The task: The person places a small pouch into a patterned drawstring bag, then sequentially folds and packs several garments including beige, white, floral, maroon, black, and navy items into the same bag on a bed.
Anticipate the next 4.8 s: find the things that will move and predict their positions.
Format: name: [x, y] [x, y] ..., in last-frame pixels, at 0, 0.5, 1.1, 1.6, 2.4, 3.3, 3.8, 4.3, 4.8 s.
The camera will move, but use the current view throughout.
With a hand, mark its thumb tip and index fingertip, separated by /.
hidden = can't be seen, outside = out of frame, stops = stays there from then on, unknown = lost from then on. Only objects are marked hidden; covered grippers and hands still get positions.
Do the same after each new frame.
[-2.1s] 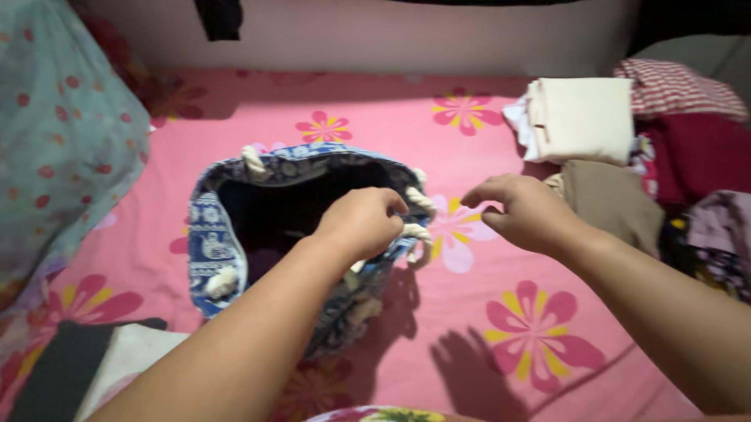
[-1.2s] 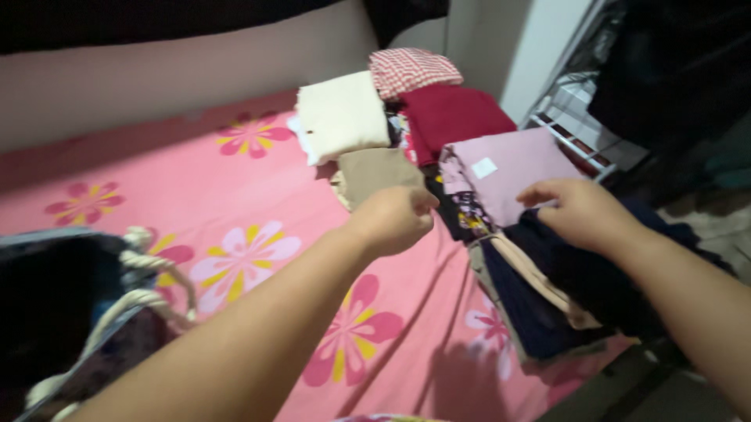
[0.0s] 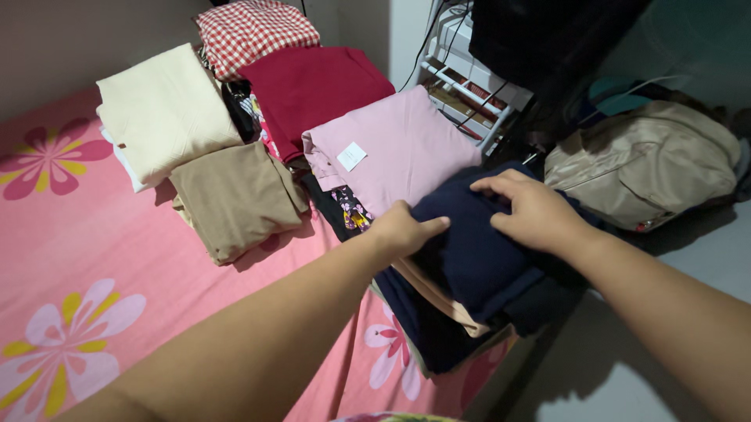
navy folded garment: [481, 244] [479, 241] [427, 206] [270, 263] outside outside outside outside outside
left hand: [449, 224]/[403, 215] [471, 208]/[471, 203] [389, 166]/[414, 162] [148, 255]/[218, 222] outside outside outside unknown
right hand: [496, 220]/[474, 188] [495, 209]/[481, 175] [458, 148]/[446, 129] [343, 169]/[303, 196] outside outside outside outside outside

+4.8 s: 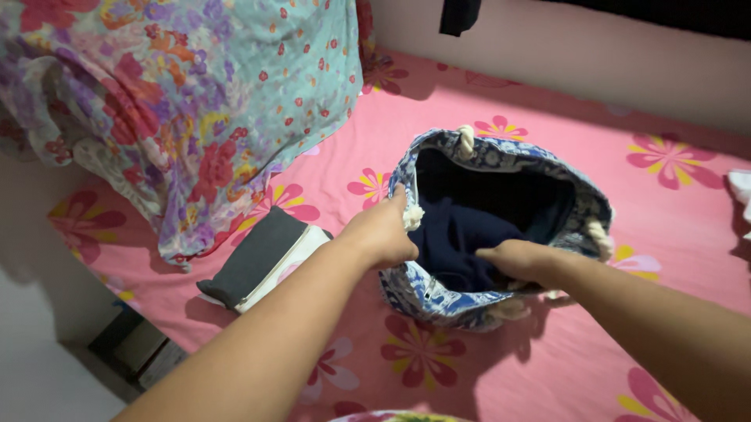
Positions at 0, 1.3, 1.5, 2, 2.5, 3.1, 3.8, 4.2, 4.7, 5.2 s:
navy folded garment: [464, 243] [448, 233] [489, 248] stops
left hand: [402, 253]/[392, 182] [407, 235]/[411, 194] [418, 224]/[422, 175] [519, 214]/[532, 170] [650, 277]/[657, 241] outside outside outside outside outside
right hand: [482, 257]/[487, 257] [455, 292]/[422, 289] [468, 285]/[449, 273] [592, 285]/[576, 270] outside/[732, 325] outside outside outside outside outside

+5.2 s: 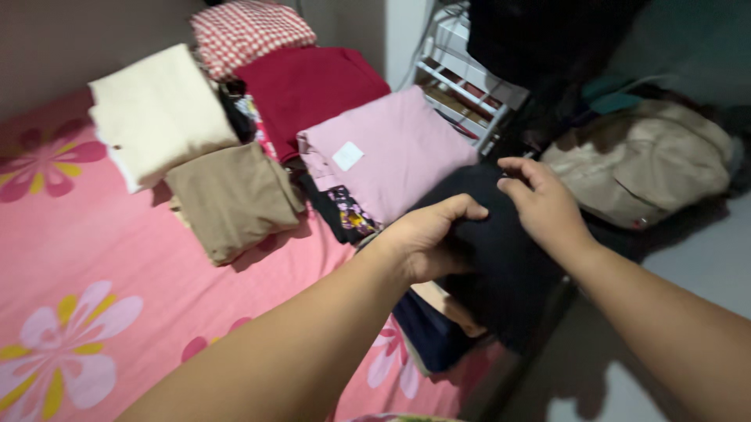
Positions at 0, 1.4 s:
black folded garment: [510, 252] outside
left hand: [480, 212]/[495, 216] outside
right hand: [504, 184]/[505, 166] outside

